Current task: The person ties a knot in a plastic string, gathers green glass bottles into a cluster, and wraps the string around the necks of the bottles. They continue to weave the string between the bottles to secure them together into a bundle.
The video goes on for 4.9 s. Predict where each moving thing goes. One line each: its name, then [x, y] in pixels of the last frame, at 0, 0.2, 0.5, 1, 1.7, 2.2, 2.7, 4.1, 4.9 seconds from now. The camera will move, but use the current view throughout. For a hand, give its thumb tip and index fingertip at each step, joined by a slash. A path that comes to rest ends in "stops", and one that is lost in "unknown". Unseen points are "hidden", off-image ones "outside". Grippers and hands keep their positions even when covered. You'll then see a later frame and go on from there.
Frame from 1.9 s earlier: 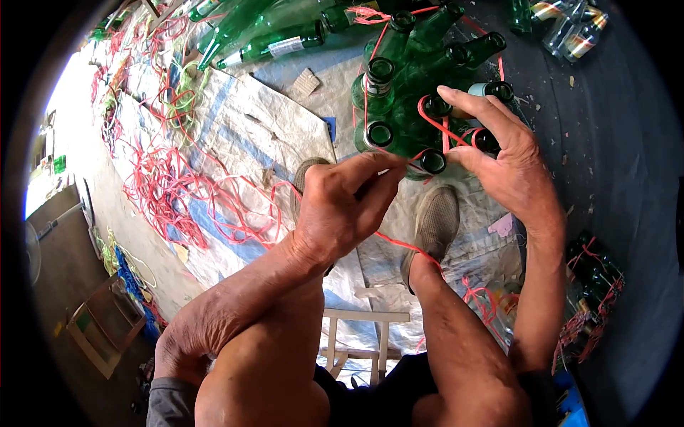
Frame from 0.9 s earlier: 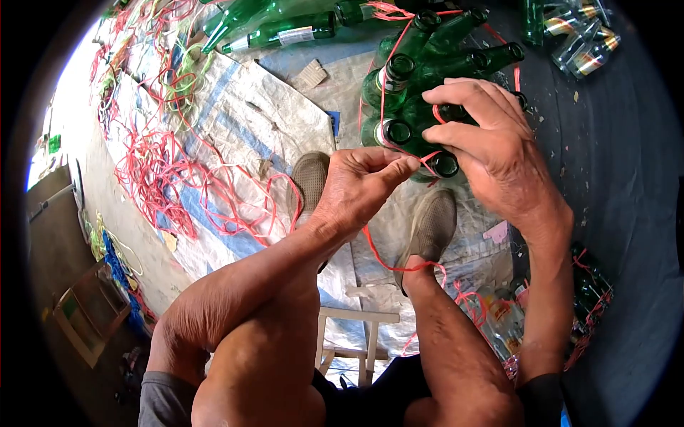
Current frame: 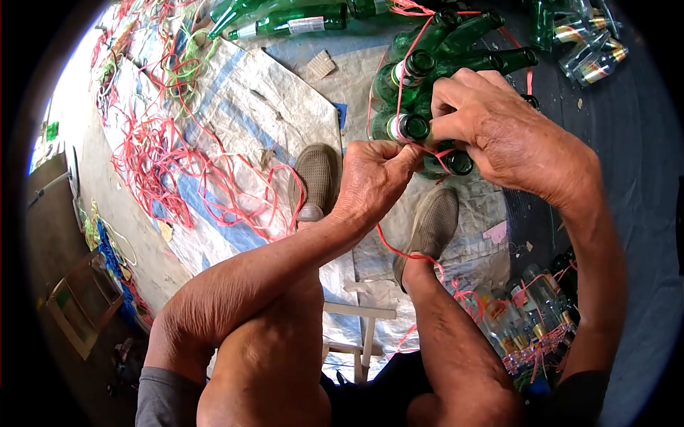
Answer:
red plastic string: [438, 155] [439, 155] [442, 154] [443, 154] [459, 143] [459, 140] [460, 136] [446, 138] [434, 136]
left hand: [420, 147]/[417, 162] [421, 147]/[418, 164] [426, 145]/[417, 167] [424, 146]/[414, 174] [436, 153]/[429, 174] [440, 155]/[437, 170] [441, 155]/[439, 172] [432, 159]/[427, 179] [405, 155]/[394, 166]
right hand: [471, 139]/[450, 140] [469, 135]/[457, 135] [470, 131]/[464, 127] [487, 134]/[491, 128] [514, 122]/[519, 117] [502, 112]/[509, 106] [508, 106]/[505, 94] [467, 81]/[471, 84] [460, 149]/[480, 88]

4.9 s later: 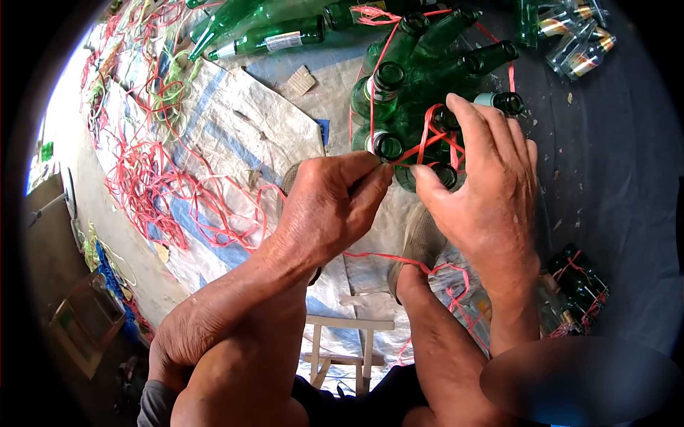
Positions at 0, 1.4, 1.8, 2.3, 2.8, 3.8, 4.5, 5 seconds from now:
red plastic string: [411, 153] [421, 151] [417, 151] [415, 151] [414, 151] [381, 130] [390, 129] [402, 127]
left hand: [382, 176]/[372, 187] [387, 119]/[379, 118] [380, 125]/[381, 121] [367, 135]/[362, 129] [368, 131]/[366, 133] [376, 115]/[371, 120] [386, 114]/[379, 124] [394, 114]/[380, 128]
right hand: [439, 166]/[456, 99] [441, 167]/[460, 105] [443, 167]/[457, 105] [436, 165]/[455, 105] [458, 152]/[460, 101] [412, 125]/[386, 115] [419, 126]/[412, 114] [444, 130]/[462, 127]

